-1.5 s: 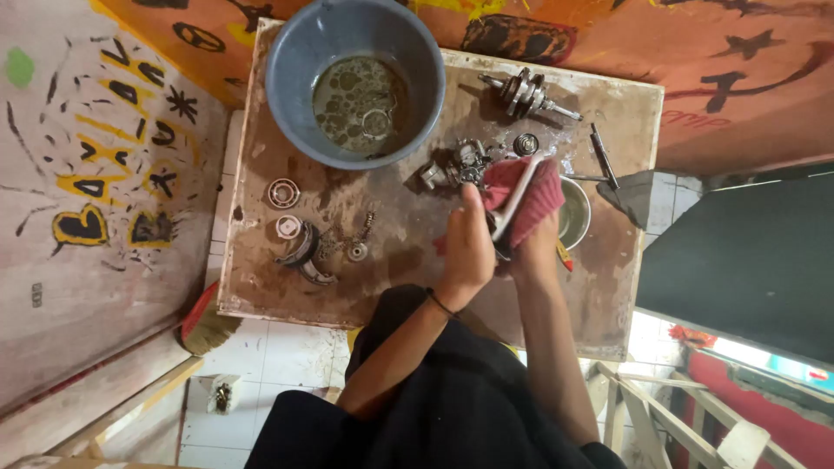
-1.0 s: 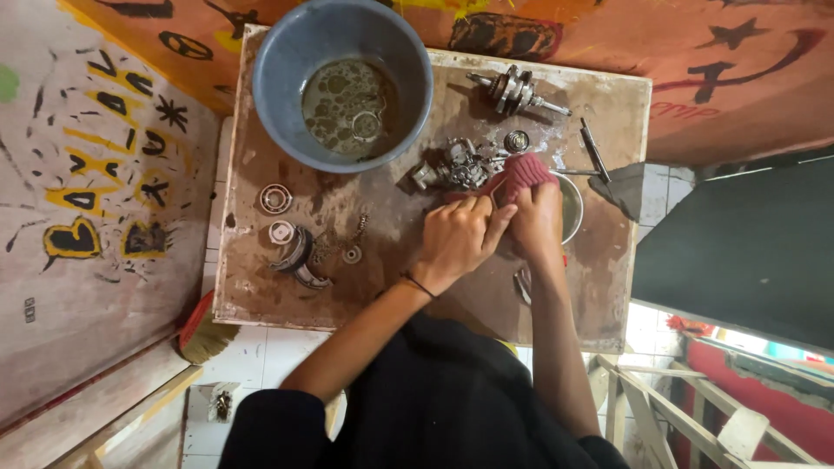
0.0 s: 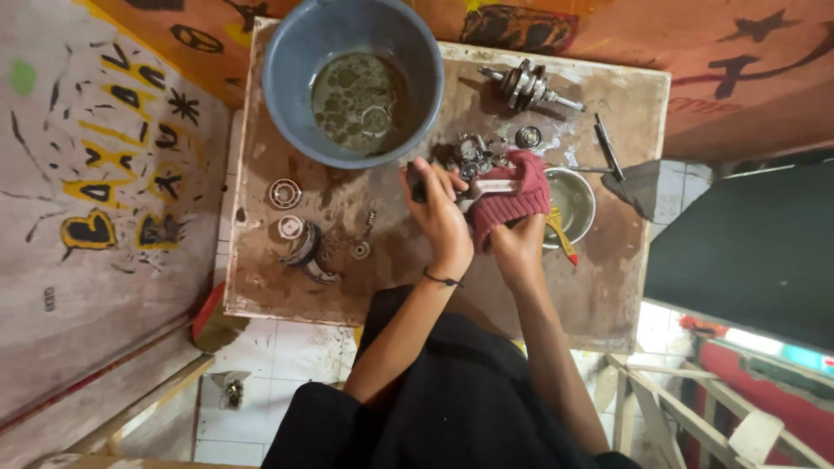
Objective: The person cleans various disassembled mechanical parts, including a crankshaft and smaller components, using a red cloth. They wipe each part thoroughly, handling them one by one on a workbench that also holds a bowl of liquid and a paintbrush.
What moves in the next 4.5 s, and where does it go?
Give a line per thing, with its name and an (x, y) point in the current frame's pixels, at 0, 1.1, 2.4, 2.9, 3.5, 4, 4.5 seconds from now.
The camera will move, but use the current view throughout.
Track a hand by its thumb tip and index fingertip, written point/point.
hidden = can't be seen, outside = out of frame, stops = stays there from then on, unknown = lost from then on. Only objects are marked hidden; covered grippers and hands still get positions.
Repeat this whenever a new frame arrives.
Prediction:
red knitted cloth: (513, 202) (498, 209) (491, 223) (496, 246) (479, 248) (492, 229) (540, 195)
silver footpeg with black bracket: (467, 188) (469, 152) (463, 189) (457, 195) (447, 164) (463, 181) (446, 205)
left hand: (417, 161)/(433, 175) (426, 144)/(420, 144) (476, 181)/(482, 174) (436, 156)/(437, 142) (431, 148)/(430, 135) (459, 162)/(464, 141) (438, 163)/(461, 146)
right hand: (482, 207)/(503, 160) (475, 241)/(478, 201) (483, 212)/(473, 198) (466, 253)/(467, 223) (443, 282)/(442, 252) (475, 229)/(465, 216) (533, 211)/(531, 192)

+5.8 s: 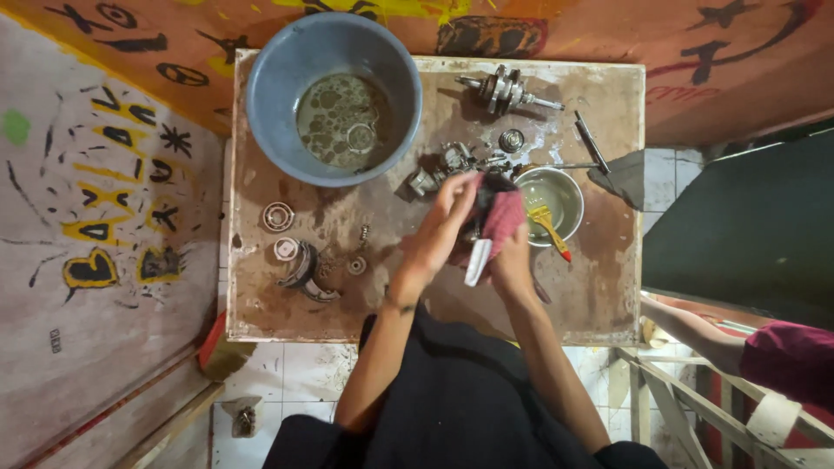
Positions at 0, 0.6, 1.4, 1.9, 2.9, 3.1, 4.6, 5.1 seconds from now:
red knitted cloth: (502, 221) (505, 218) (486, 196) (478, 214) (525, 230) (485, 238) (490, 201) (477, 207)
silver footpeg with black bracket: (481, 232) (486, 221) (449, 206) (442, 212) (484, 197) (459, 178) (429, 182) (445, 171)
left hand: (469, 189)/(476, 174) (498, 247)/(486, 232) (457, 205)/(443, 191) (464, 200)/(450, 212) (515, 192)/(506, 197) (487, 165)/(460, 190) (393, 164)/(419, 164) (398, 169)/(421, 160)
right hand: (499, 214)/(494, 204) (494, 208)/(493, 199) (478, 192)/(471, 172) (463, 214)/(462, 198) (548, 197)/(507, 187) (508, 211)/(482, 198) (481, 225)/(473, 222) (467, 236)/(467, 227)

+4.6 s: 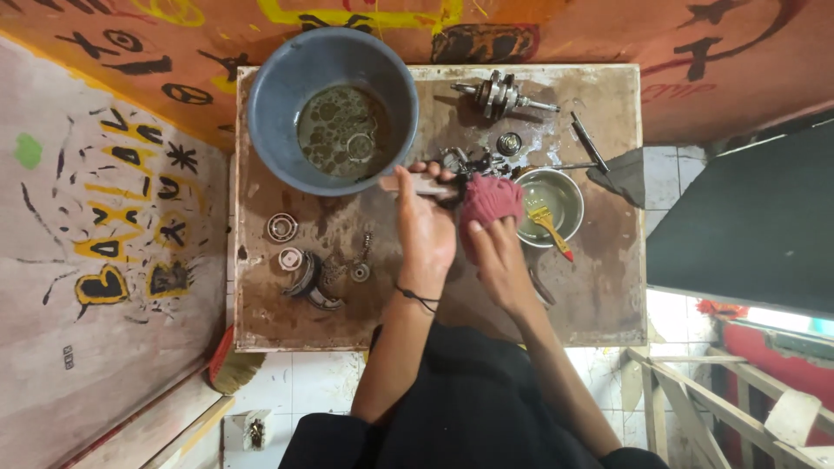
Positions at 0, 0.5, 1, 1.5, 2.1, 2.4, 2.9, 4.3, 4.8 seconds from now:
red knitted cloth: (491, 205) (479, 211) (470, 212) (473, 215) (512, 237) (514, 195) (549, 196) (485, 221) (494, 222)
silver footpeg with black bracket: (430, 188) (446, 176) (460, 174) (466, 178) (458, 190) (477, 200) (508, 216) (429, 197) (448, 201)
left hand: (395, 171)/(420, 171) (399, 176)/(422, 166) (413, 171)/(445, 148) (414, 174)/(446, 148) (434, 167)/(467, 150) (480, 182)/(491, 157) (470, 224)/(462, 198) (416, 191)/(423, 198) (440, 197)/(446, 196)
right hand: (483, 229)/(475, 226) (469, 239)/(469, 231) (459, 249)/(470, 250) (468, 244)/(480, 252) (530, 241)/(517, 244) (491, 215)/(498, 188) (539, 196)/(533, 181) (485, 240)/(482, 219) (475, 250)/(476, 239)

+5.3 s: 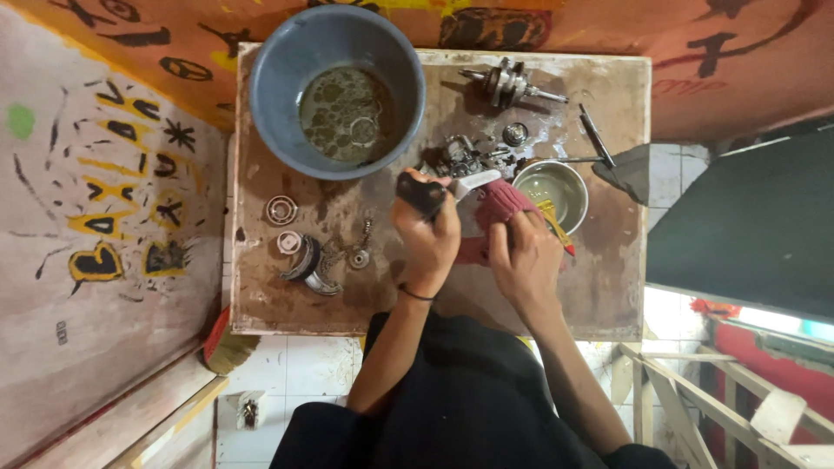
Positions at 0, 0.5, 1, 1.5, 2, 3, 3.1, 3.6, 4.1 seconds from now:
red knitted cloth: (502, 208) (484, 222) (474, 232) (489, 225) (483, 234) (489, 272) (471, 282) (531, 289) (513, 224)
silver footpeg with black bracket: (450, 190) (447, 195) (447, 197) (441, 185) (442, 200) (445, 232) (445, 230) (465, 234) (473, 238)
left hand: (442, 187)/(441, 183) (437, 182)/(437, 192) (425, 184)/(434, 195) (422, 169)/(455, 162) (451, 185)/(493, 181) (454, 205)/(496, 225) (459, 205)/(504, 225) (467, 200)/(491, 174) (458, 183)/(503, 189)
right hand: (499, 221)/(497, 216) (488, 227)/(481, 227) (474, 240)/(464, 241) (491, 239)/(481, 219) (480, 252)/(473, 248) (496, 289)/(487, 294) (475, 306)/(468, 297) (569, 295)/(556, 315) (520, 243)/(511, 237)

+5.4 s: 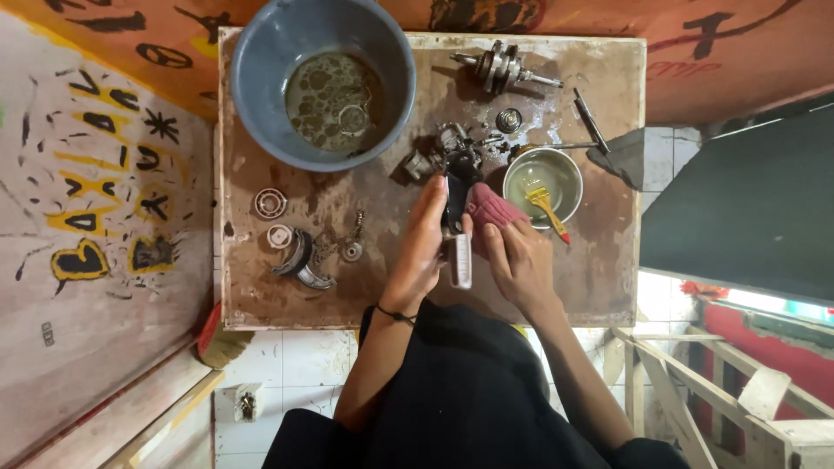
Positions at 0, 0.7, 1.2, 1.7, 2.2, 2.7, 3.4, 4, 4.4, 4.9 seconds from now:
red knitted cloth: (491, 211) (508, 245) (521, 181) (523, 205) (520, 239) (517, 196) (494, 271) (463, 272) (477, 205) (519, 192)
silver footpeg with black bracket: (459, 221) (464, 235) (476, 254) (460, 238) (453, 221) (472, 229) (499, 204) (501, 201) (536, 226) (507, 236)
left hand: (436, 186)/(450, 176) (451, 188)/(476, 181) (470, 202)/(477, 204) (479, 217)/(481, 211) (441, 229)/(442, 174) (474, 212)/(476, 169) (468, 188)/(501, 151) (566, 273)/(535, 264) (497, 258)/(482, 247) (527, 254)/(503, 231)
right hand: (491, 228)/(487, 214) (553, 207)/(519, 197) (500, 201)/(510, 175) (588, 173)/(531, 161) (543, 241)/(526, 197) (490, 232)/(491, 216) (540, 209)/(522, 210) (511, 221)/(505, 216) (551, 200)/(528, 179) (576, 189)/(518, 170)

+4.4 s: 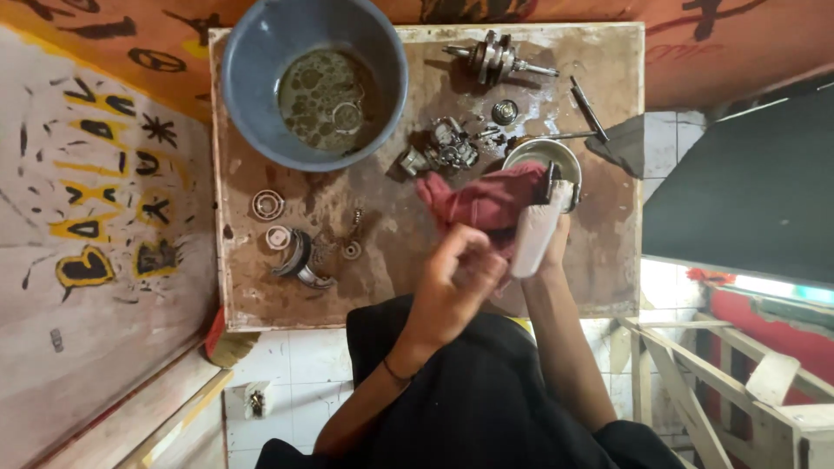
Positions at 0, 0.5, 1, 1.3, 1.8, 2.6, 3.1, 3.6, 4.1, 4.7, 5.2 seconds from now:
red knitted cloth: (482, 199) (520, 187) (527, 211) (529, 220) (541, 224) (556, 242) (560, 195) (533, 202) (533, 229) (566, 218) (519, 225)
silver footpeg with black bracket: (542, 221) (507, 231) (469, 199) (472, 204) (483, 210) (494, 221) (484, 225) (486, 222) (481, 225) (479, 254) (474, 220)
left hand: (495, 253)/(481, 242) (525, 250)/(502, 226) (495, 232)/(477, 204) (495, 231)/(484, 208) (511, 242)/(488, 222) (518, 257)/(495, 239) (512, 267)/(488, 241) (508, 257)/(485, 230) (505, 259)/(480, 227) (501, 299)/(474, 268) (447, 205)/(479, 222)
right hand: (558, 194)/(534, 173) (579, 184)/(520, 164) (492, 247)/(497, 230) (520, 234)/(516, 223) (560, 242)/(528, 232) (626, 214)/(569, 188) (572, 199)/(575, 166) (526, 226)/(519, 204) (536, 237)/(530, 212) (604, 194)/(586, 184) (531, 207)/(516, 186)

